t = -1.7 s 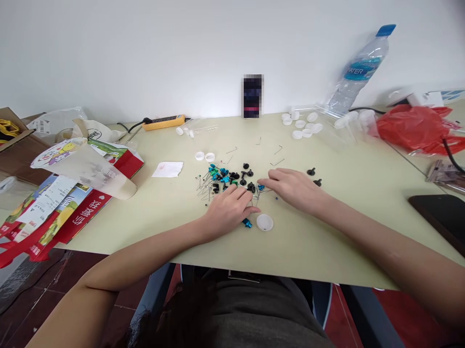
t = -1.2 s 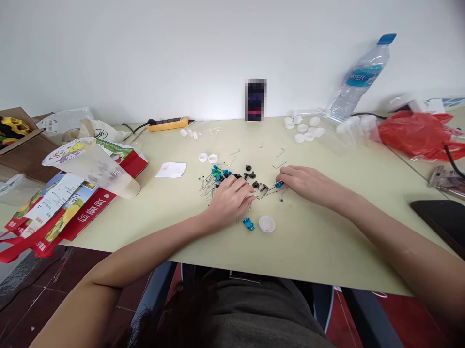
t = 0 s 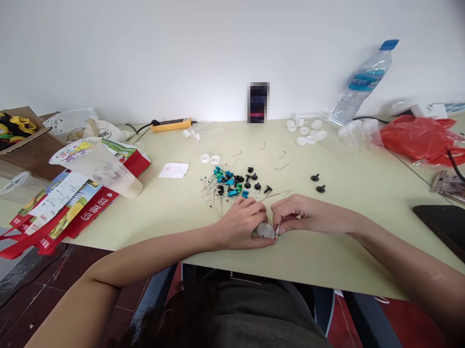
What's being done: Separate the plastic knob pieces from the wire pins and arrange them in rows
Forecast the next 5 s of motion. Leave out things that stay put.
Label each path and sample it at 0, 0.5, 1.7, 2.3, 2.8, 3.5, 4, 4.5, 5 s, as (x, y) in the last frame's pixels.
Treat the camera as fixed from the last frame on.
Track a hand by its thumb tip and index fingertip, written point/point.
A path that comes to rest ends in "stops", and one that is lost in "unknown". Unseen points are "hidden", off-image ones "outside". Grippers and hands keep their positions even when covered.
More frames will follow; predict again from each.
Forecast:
blue knob with wire pin: (273, 227) (271, 213) (255, 198) (250, 211) (249, 205) (247, 209) (248, 213) (250, 207) (252, 205)
small metal hex key: (278, 229) (284, 199) (264, 199) (260, 206) (263, 199) hidden hidden (262, 200) (261, 198)
left hand: (277, 246)/(265, 225) (277, 221)/(276, 212) (260, 198)/(264, 197) (262, 204)/(260, 216) (258, 197)/(258, 208) (258, 197)/(256, 210) (261, 201)/(257, 215) (259, 199)/(260, 209) (258, 201)/(260, 207)
right hand: (279, 231)/(282, 237) (275, 195)/(276, 211) (268, 200)/(270, 207) (270, 215)/(265, 219) (268, 201)/(265, 211) (273, 208)/(259, 201) (278, 201)/(260, 195) (272, 203)/(267, 209) (267, 197)/(264, 214)

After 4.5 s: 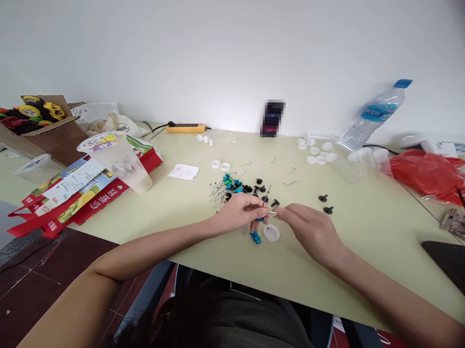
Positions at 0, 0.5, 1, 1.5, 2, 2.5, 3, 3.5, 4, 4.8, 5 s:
blue knob with wire pin: (259, 218) (261, 217) (263, 215) (264, 212) (264, 215) (263, 218) (262, 219) (260, 220) (262, 215) (277, 217) (277, 217)
small metal hex key: (272, 213) (271, 211) (282, 209) (275, 208) (273, 212) (271, 214) (275, 213) (276, 214) (294, 205) (275, 211) (273, 211)
left hand: (270, 212)/(268, 221) (268, 214)/(269, 220) (277, 220)/(272, 226) (271, 204)/(274, 209) (270, 205)/(273, 212) (272, 209)/(272, 218) (271, 206)/(266, 212) (274, 214)/(269, 221) (275, 215)/(277, 221) (236, 177)/(239, 180) (240, 185)/(241, 184)
right hand: (282, 217)/(275, 223) (278, 211)/(273, 227) (305, 211)/(289, 208) (283, 213)/(279, 223) (280, 215)/(275, 226) (282, 217)/(276, 223) (286, 203)/(280, 231) (293, 218)/(283, 215) (308, 209)/(301, 206) (288, 210)/(285, 210) (288, 211)/(282, 212)

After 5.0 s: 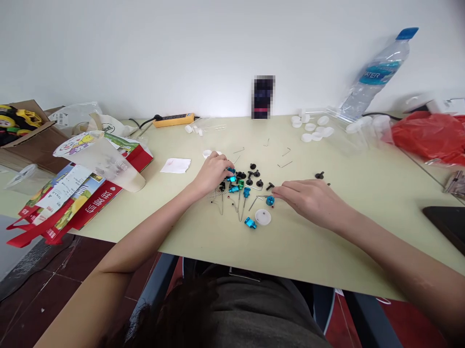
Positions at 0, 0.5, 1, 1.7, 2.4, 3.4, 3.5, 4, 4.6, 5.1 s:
black knob with wire pin: hidden hidden (221, 170) (213, 152) (254, 187) (254, 205) (252, 204) (249, 198) hidden hidden
left hand: (233, 173)/(234, 172) (234, 163)/(235, 154) (224, 164)/(226, 161) (218, 157)/(216, 152) (257, 183)/(260, 187) (265, 194)/(264, 209) (263, 192)/(261, 207) (261, 190)/(259, 203) (263, 195)/(262, 206) (256, 202)/(262, 203)
right hand: (282, 194)/(276, 195) (284, 190)/(278, 192) (278, 193)/(279, 202) (279, 189)/(283, 200) (279, 189)/(279, 200) (273, 204)/(269, 209) (269, 209)/(264, 204) (279, 198)/(266, 202) (277, 204)/(267, 207) (275, 193)/(270, 214)

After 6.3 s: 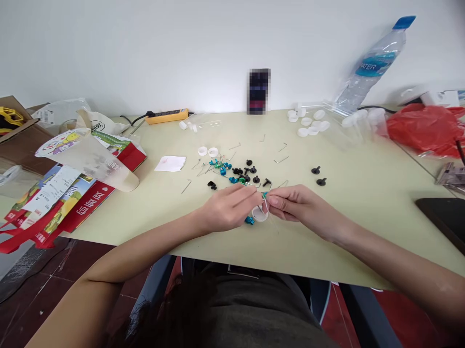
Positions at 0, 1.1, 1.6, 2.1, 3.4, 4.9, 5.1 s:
small metal hex key: (265, 200) (269, 180) (269, 178) (262, 190) (261, 188) hidden (259, 190)
black knob with wire pin: hidden (249, 184) (264, 204) stops
blue knob with wire pin: hidden hidden hidden (225, 167) (252, 187) (248, 205) (247, 205)
left hand: (257, 204)/(262, 205) (257, 190)/(253, 183) (246, 175)/(245, 174) (225, 171)/(224, 171) (255, 187)/(263, 185) (261, 195)/(261, 208) (252, 184)/(253, 192)
right hand: (269, 197)/(271, 218) (281, 184)/(273, 188) (280, 179)/(274, 185) (275, 186)/(268, 190) (270, 193)/(268, 199) (267, 207)/(258, 201) (283, 177)/(262, 203)

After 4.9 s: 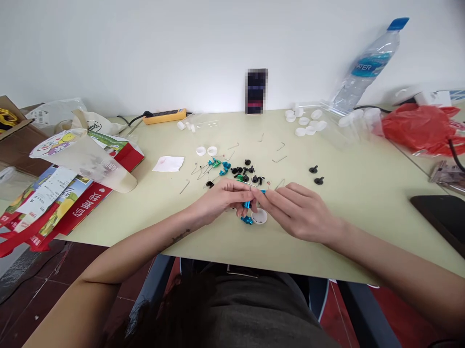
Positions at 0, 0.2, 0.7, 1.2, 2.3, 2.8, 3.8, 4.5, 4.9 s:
small metal hex key: hidden (258, 189) (258, 193) (261, 191) (263, 196) (266, 189) (272, 175) (265, 178) (265, 179)
left hand: (260, 194)/(260, 208) (251, 184)/(252, 191) (258, 193)/(257, 206) (252, 191)/(255, 194) (252, 195)/(255, 197) (255, 191)/(254, 203) (259, 198)/(260, 202) (245, 181)/(247, 184) (238, 190)/(232, 187)
right hand: (265, 207)/(256, 201) (282, 176)/(261, 203) (273, 212)/(261, 204) (271, 191)/(260, 203) (268, 187)/(258, 208) (267, 204)/(257, 197) (291, 186)/(276, 181) (276, 178)/(271, 183) (274, 179)/(272, 190)

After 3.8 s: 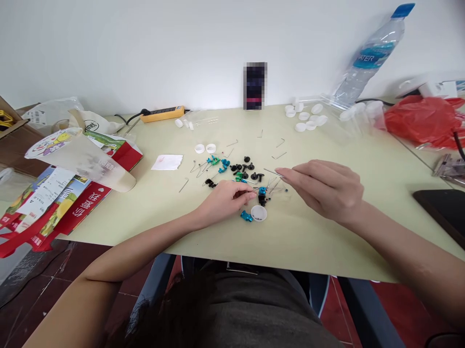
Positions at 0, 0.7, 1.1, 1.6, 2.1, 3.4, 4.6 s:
small metal hex key: (271, 172) (264, 175) (264, 176) (260, 181) (259, 185) (258, 188) (255, 188)
blue knob with wire pin: hidden (242, 184) (242, 184) (241, 182) (246, 183) (247, 190) (245, 207)
left hand: (258, 195)/(259, 199) (243, 178)/(246, 182) (237, 188)/(231, 184) (242, 176)/(247, 178) (247, 184)/(251, 177) (258, 203)/(244, 188) (260, 197)/(258, 212)
right hand: (290, 182)/(275, 177) (275, 174)/(270, 180) (273, 176)/(272, 187) (276, 182)/(266, 183) (273, 193)/(266, 193) (266, 191)/(268, 200) (270, 201)/(259, 202)

